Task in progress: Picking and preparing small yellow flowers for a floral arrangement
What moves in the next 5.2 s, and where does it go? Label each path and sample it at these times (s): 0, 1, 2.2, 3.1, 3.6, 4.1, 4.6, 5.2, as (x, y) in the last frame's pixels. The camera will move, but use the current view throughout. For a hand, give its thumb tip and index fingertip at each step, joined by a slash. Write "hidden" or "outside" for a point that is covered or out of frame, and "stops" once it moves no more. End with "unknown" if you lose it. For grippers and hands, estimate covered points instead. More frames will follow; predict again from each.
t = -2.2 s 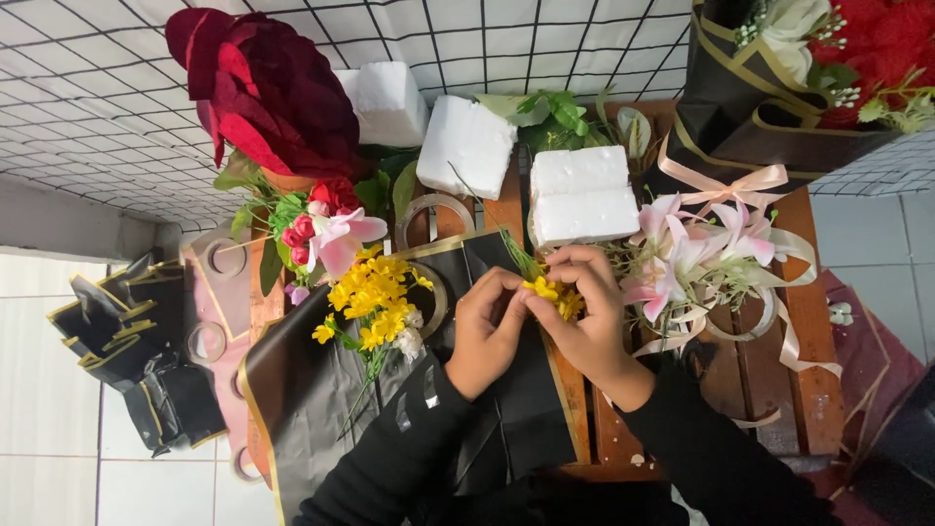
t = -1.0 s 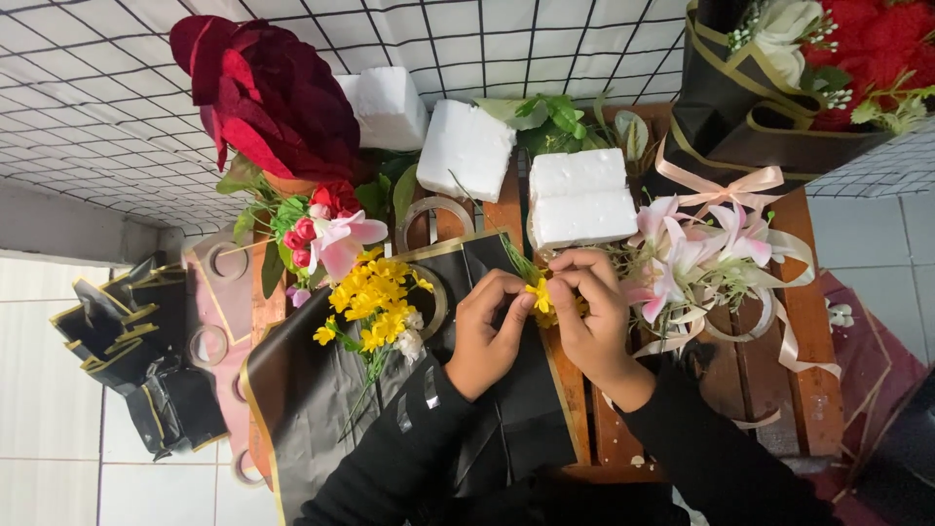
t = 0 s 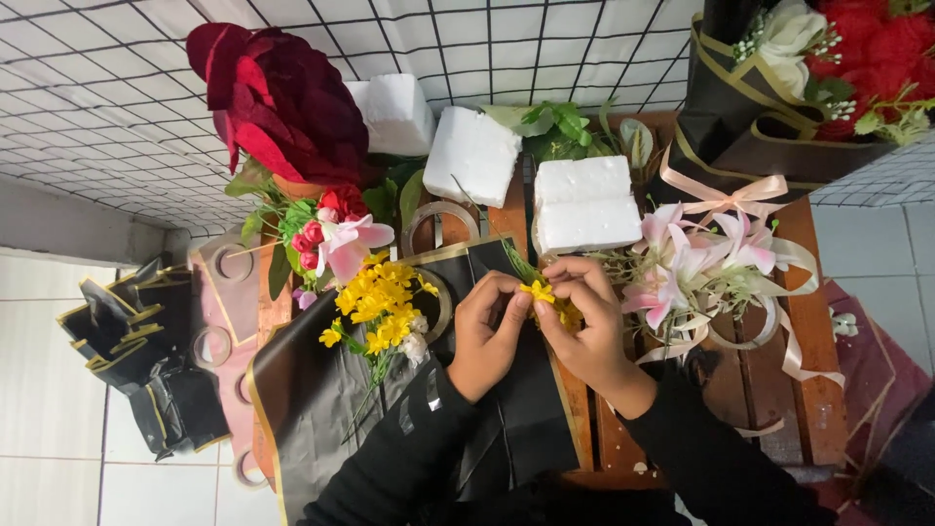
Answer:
right hand: (539, 295)/(555, 307) (540, 298)/(552, 302) (560, 284)/(552, 301) (536, 301)/(556, 301) (547, 297)/(552, 307) (532, 293)/(545, 306) (531, 304)/(550, 293) (528, 302)/(546, 296)

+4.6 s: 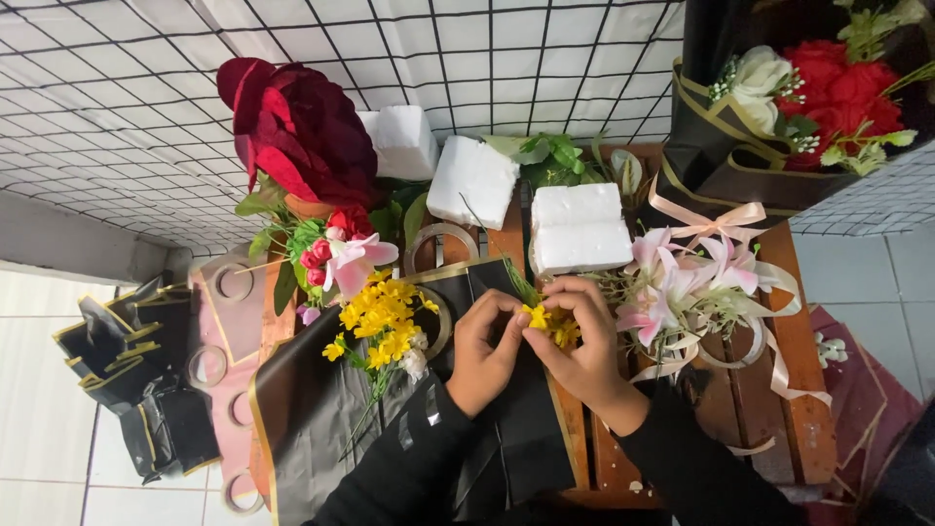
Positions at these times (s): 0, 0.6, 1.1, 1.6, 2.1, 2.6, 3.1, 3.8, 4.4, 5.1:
left hand: (523, 308)/(525, 320) (523, 312)/(526, 319) (522, 311)/(529, 319) (523, 310)/(530, 317) (532, 319)/(531, 317) stops
right hand: (529, 320)/(546, 311) (526, 319)/(544, 313) (552, 303)/(545, 318) (538, 308)/(543, 314) (543, 307)/(543, 315) (550, 304)/(541, 314) (534, 310)/(541, 313) (547, 302)/(548, 322) (558, 298)/(551, 328) (543, 308)/(544, 319)

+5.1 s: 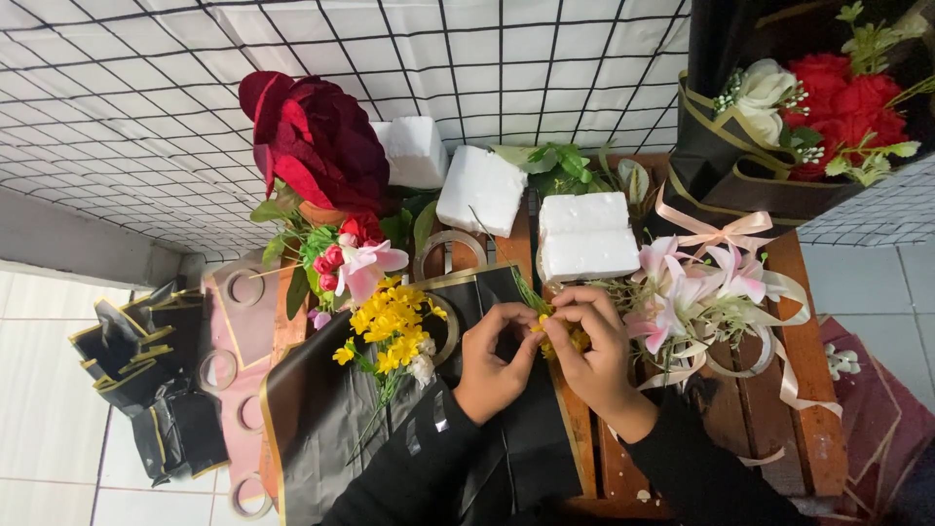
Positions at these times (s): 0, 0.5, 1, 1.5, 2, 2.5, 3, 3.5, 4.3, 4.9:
left hand: (540, 332)/(533, 314) (532, 327)/(527, 309) (533, 323)/(534, 316) (526, 314)/(531, 319) (529, 315)/(531, 319) (524, 318)/(518, 305) (529, 326)/(542, 336) (526, 318)/(534, 323) (538, 321)/(536, 321) (538, 319)/(537, 323)
right hand: (550, 313)/(551, 324) (539, 323)/(550, 321) (555, 311)/(551, 328) (537, 320)/(546, 323) (534, 331)/(547, 325) (561, 309)/(553, 326) (560, 313)/(548, 315) (542, 326)/(543, 323) (555, 317)/(547, 316) (552, 315)/(550, 311)

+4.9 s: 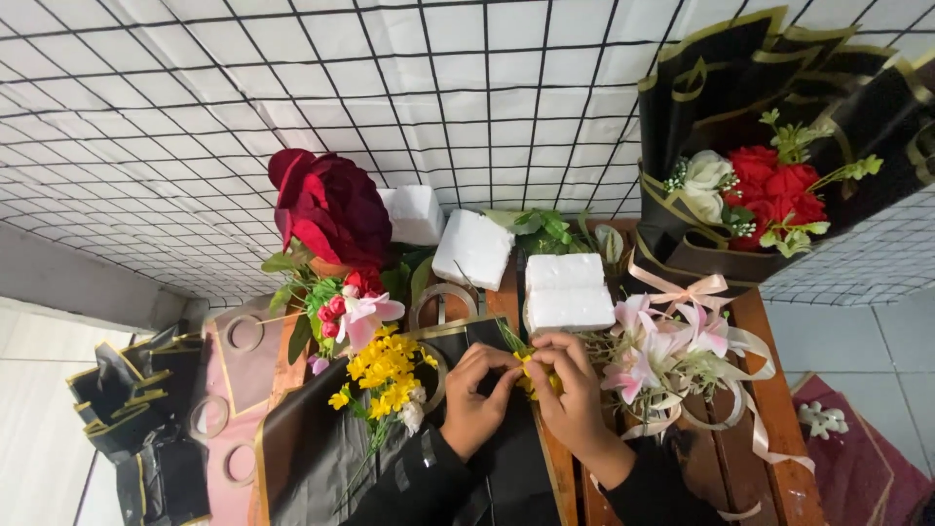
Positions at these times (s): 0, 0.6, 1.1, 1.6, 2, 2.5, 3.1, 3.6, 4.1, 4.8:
left hand: (520, 367)/(519, 371) (521, 365)/(523, 369) (523, 368)/(522, 366) (520, 362)/(519, 359) (516, 370)/(515, 365) (513, 362)/(513, 361) (508, 358)/(511, 363) (516, 356)/(516, 352) (512, 364)/(507, 347) (511, 366)/(512, 355)
right hand: (533, 364)/(532, 360) (527, 365)/(530, 361) (532, 359)/(536, 367) (539, 355)/(535, 366) (518, 363)/(530, 363) (526, 356)/(525, 356) (511, 370)/(523, 357) (527, 349)/(525, 348) (527, 349)/(518, 362) (527, 361)/(515, 347)

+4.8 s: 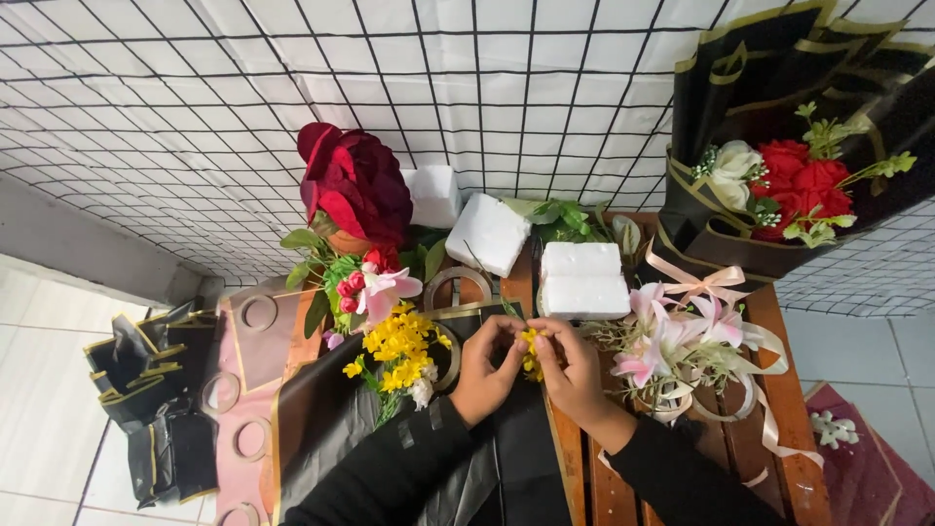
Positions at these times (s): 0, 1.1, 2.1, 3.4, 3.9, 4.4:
left hand: (526, 338)/(527, 328) (514, 331)/(509, 322) (524, 340)/(528, 337) (527, 343)/(526, 344) (526, 343)/(527, 343) (525, 345)/(520, 325)
right hand: (542, 334)/(530, 321) (526, 349)/(528, 324) (535, 345)/(534, 322) (553, 343)/(591, 290) (527, 348)/(528, 329) (539, 343)/(530, 334)

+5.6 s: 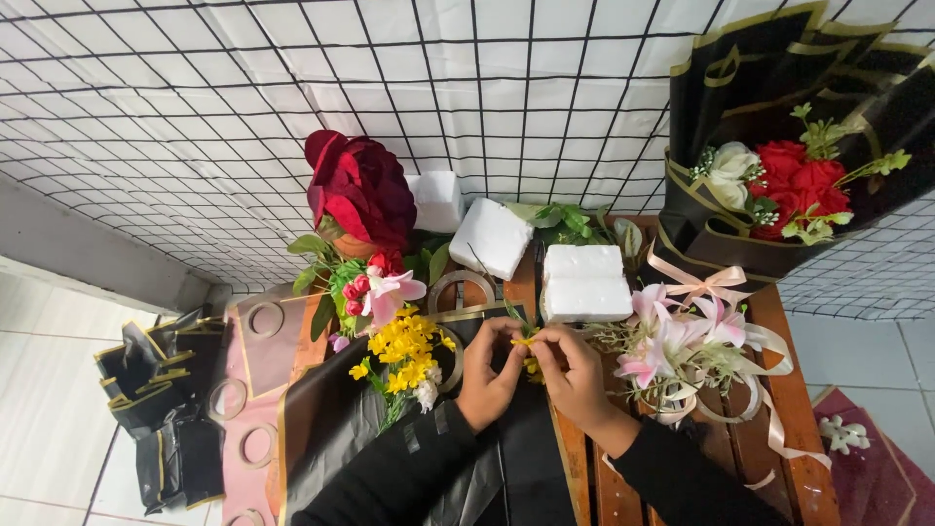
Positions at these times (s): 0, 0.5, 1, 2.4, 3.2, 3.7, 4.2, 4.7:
right hand: (536, 337)/(531, 338) (522, 352)/(533, 339) (547, 336)/(535, 340) (550, 336)/(534, 340) (529, 346)/(534, 323) stops

